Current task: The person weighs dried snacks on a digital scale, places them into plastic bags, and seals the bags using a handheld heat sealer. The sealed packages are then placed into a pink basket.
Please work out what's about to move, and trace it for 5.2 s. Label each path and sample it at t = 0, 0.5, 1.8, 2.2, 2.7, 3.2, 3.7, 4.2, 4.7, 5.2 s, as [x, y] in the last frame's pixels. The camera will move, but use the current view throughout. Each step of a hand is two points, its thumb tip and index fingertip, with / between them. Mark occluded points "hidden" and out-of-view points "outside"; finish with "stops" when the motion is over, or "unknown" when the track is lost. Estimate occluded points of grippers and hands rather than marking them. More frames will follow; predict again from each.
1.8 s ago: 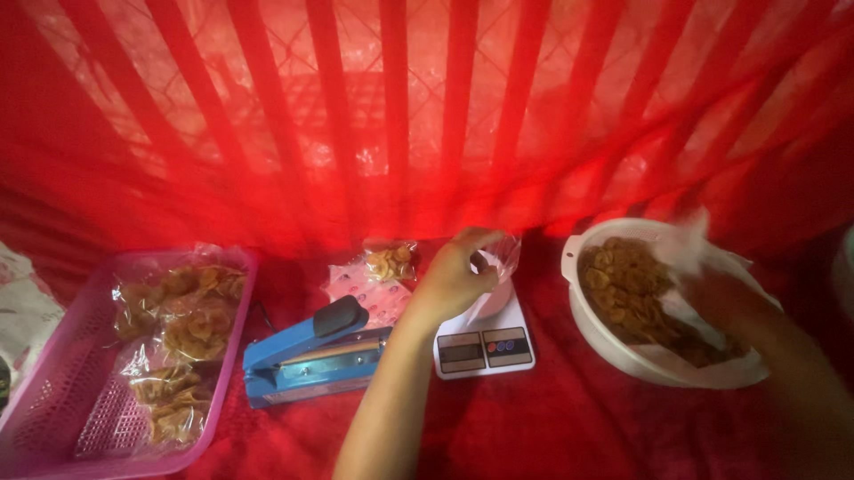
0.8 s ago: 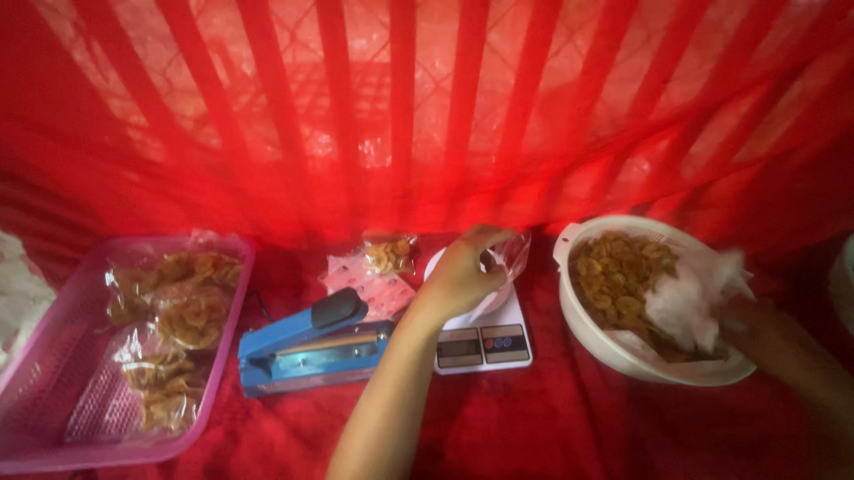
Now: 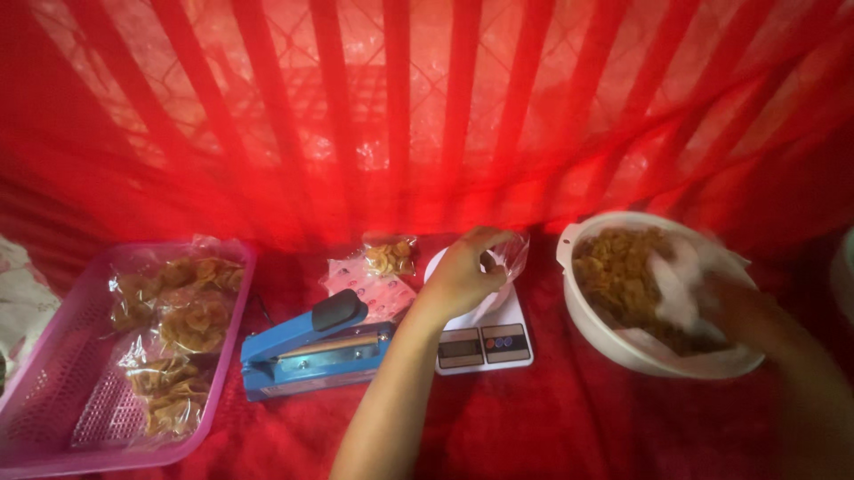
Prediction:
white paper towel: [686, 283] [697, 278] [613, 298] [638, 305] [668, 272] [683, 276] [634, 285] [704, 325] [647, 226] [617, 238]
right hand: [693, 309]/[680, 295] [699, 296]/[688, 283] [625, 338]/[603, 313] [649, 336]/[637, 313] [680, 320]/[672, 298] [698, 287]/[695, 266] [635, 279]/[632, 244] [692, 331]/[683, 304] [649, 241]/[658, 214] [669, 243]/[671, 240]

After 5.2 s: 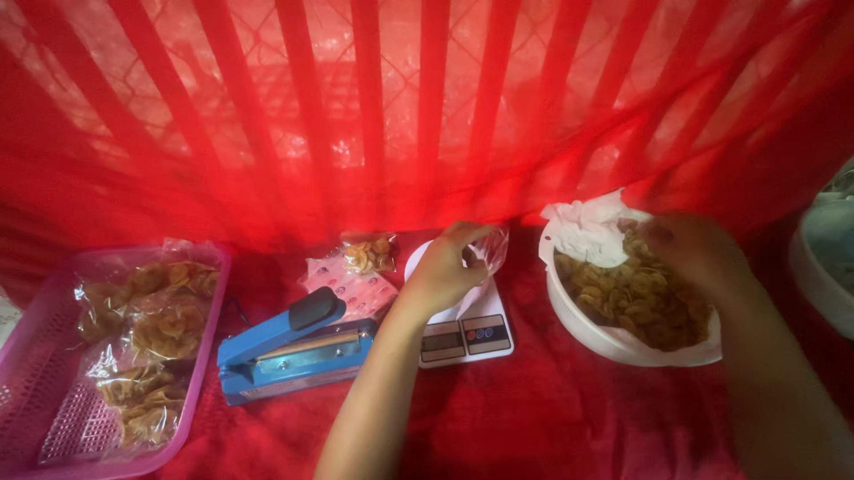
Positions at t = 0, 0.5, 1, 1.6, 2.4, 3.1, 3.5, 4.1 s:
white paper towel: [590, 228] [590, 228] [590, 228] [579, 240] [595, 292] [639, 256] [631, 262] [608, 295]
left hand: [485, 271]/[495, 229] [486, 271]/[495, 229] [485, 269]/[494, 229] [487, 271]/[497, 229] [492, 275]/[501, 231] [503, 278]/[510, 236] [495, 277]/[502, 233] [488, 273]/[500, 229]
right hand: [642, 234]/[644, 231] [676, 274]/[674, 268] [666, 283]/[657, 282] [574, 256]/[565, 232] [611, 298]/[595, 280] [656, 264]/[653, 244] [646, 265]/[633, 237] [622, 311]/[615, 294]

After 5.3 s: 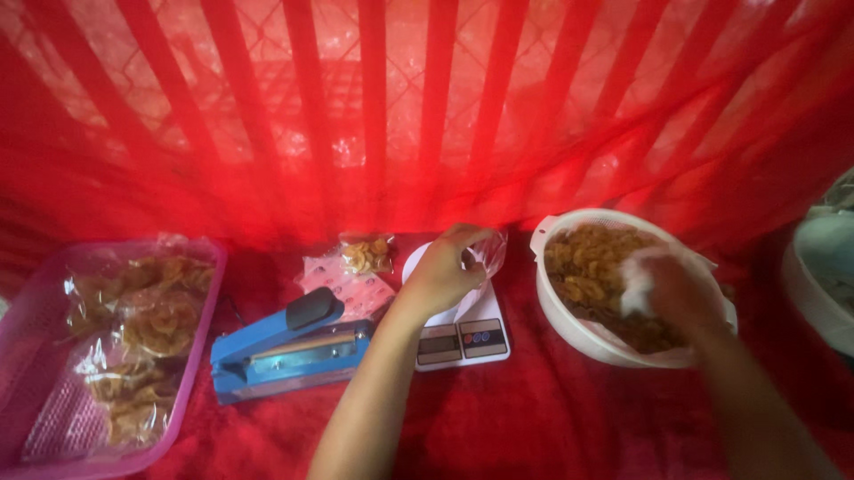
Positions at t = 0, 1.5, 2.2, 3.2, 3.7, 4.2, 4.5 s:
white paper towel: [640, 283] [606, 275] [656, 280] [649, 254] [648, 255] [635, 237] [635, 237]
small open clear plastic bag: [483, 263] [489, 261] [491, 258] [494, 263] [494, 261] [493, 263] [506, 273]
left hand: [481, 272]/[495, 232] [488, 272]/[501, 231] [486, 270]/[496, 230] [492, 277]/[507, 234] [492, 275]/[507, 236] [495, 277]/[505, 235] [525, 286]/[526, 253]
right hand: [634, 288]/[624, 266] [598, 305]/[591, 269] [649, 289]/[633, 244] [639, 238]/[628, 243] [661, 254]/[655, 221] [632, 328]/[623, 305] [607, 282]/[595, 278]

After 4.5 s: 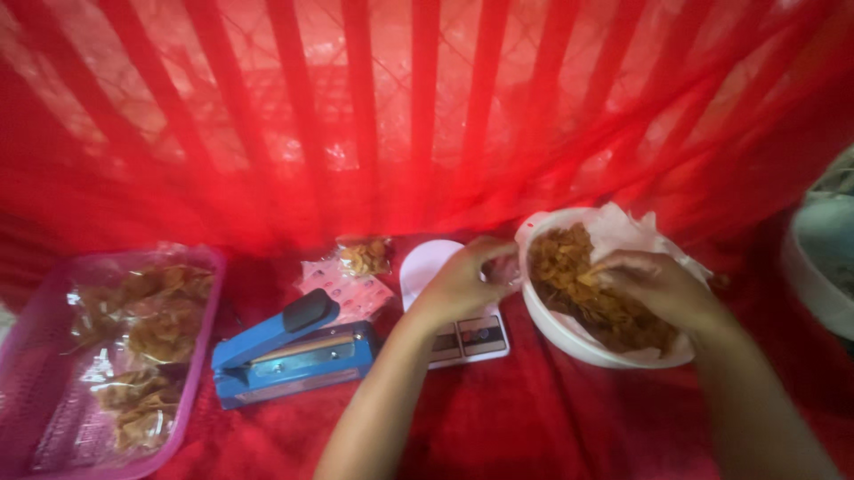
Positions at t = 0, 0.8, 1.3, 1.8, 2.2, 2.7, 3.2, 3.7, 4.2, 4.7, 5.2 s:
small open clear plastic bag: [502, 273] [482, 254] [486, 258] [487, 258] [489, 261] [499, 274] [499, 276] [484, 255] [490, 262] [505, 278] [492, 264]
golden dried chip: hidden hidden hidden hidden hidden [578, 245] [506, 249] hidden hidden hidden hidden
left hand: [520, 286]/[522, 253] [476, 266]/[480, 224] [485, 269]/[495, 232] [487, 270]/[498, 231] [493, 272]/[500, 233] [520, 284]/[523, 252] [510, 278]/[516, 256] [478, 265]/[488, 225] [506, 272]/[501, 255] [511, 278]/[523, 252] [493, 275]/[503, 235]
right hand: [603, 280]/[591, 277] [534, 244]/[532, 234] [597, 284]/[596, 284] [602, 285]/[603, 282] [582, 278]/[592, 271] [587, 254]/[585, 250] [518, 258]/[507, 249] [577, 256]/[579, 260] [584, 270]/[574, 264] [532, 260]/[516, 246] [566, 284]/[560, 274]

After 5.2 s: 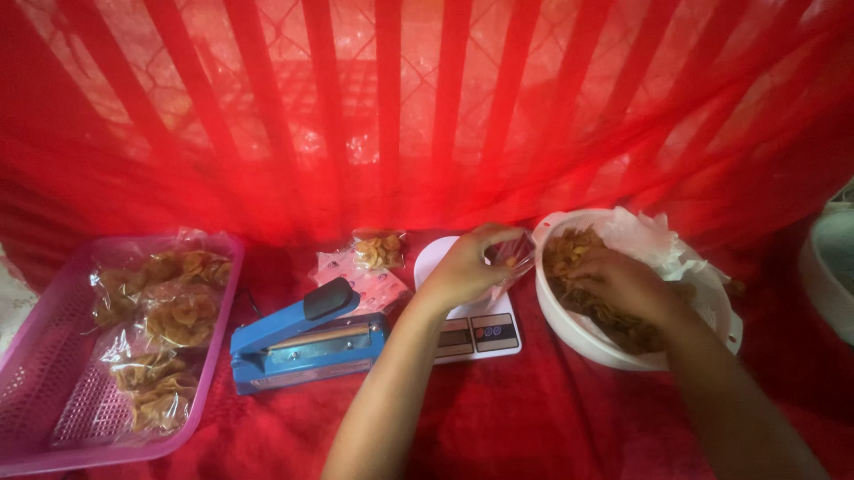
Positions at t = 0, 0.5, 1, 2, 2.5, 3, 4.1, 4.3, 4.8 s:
golden dried chip: hidden hidden hidden hidden [569, 271] [520, 263] hidden hidden hidden
left hand: [510, 273]/[521, 234] [513, 277]/[527, 240] [517, 281]/[530, 244] [508, 275]/[521, 238] [516, 278]/[526, 242] [523, 277]/[531, 248] [516, 276]/[531, 241] [508, 267]/[515, 230] [509, 268]/[518, 235]
right hand: [580, 286]/[574, 277] [601, 258]/[594, 256] [598, 261]/[600, 257] [567, 261]/[562, 251] [581, 269]/[575, 263] [534, 263]/[522, 251] [545, 252]/[528, 238] [563, 245]/[550, 234] [568, 262]/[562, 258]

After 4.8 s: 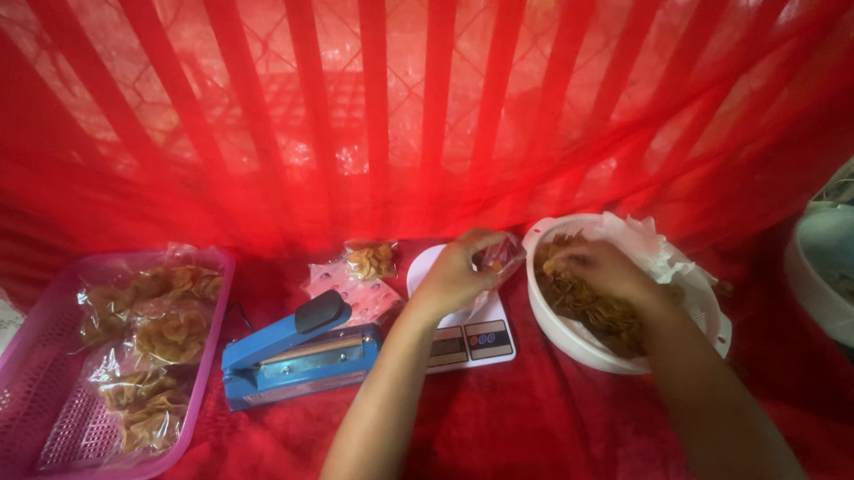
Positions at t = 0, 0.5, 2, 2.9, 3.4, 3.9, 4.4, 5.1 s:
small open clear plastic bag: [496, 264] [498, 268] [483, 259] [499, 266] [513, 275] [492, 260] [499, 266] [502, 264]
golden dried chip: hidden hidden hidden hidden [550, 251] [494, 260] hidden hidden
left hand: [500, 276]/[508, 242] [500, 280]/[508, 245] [491, 263]/[492, 226] [503, 278]/[510, 240] [518, 287]/[525, 249] [500, 267]/[499, 229] [508, 277]/[508, 241] [506, 277]/[511, 240]
right hand: [559, 268]/[553, 263] [534, 259]/[520, 248] [551, 311]/[541, 292] [585, 275]/[583, 272] [561, 246]/[554, 241] [571, 265]/[565, 261] [590, 270]/[581, 260] [591, 254]/[593, 255]

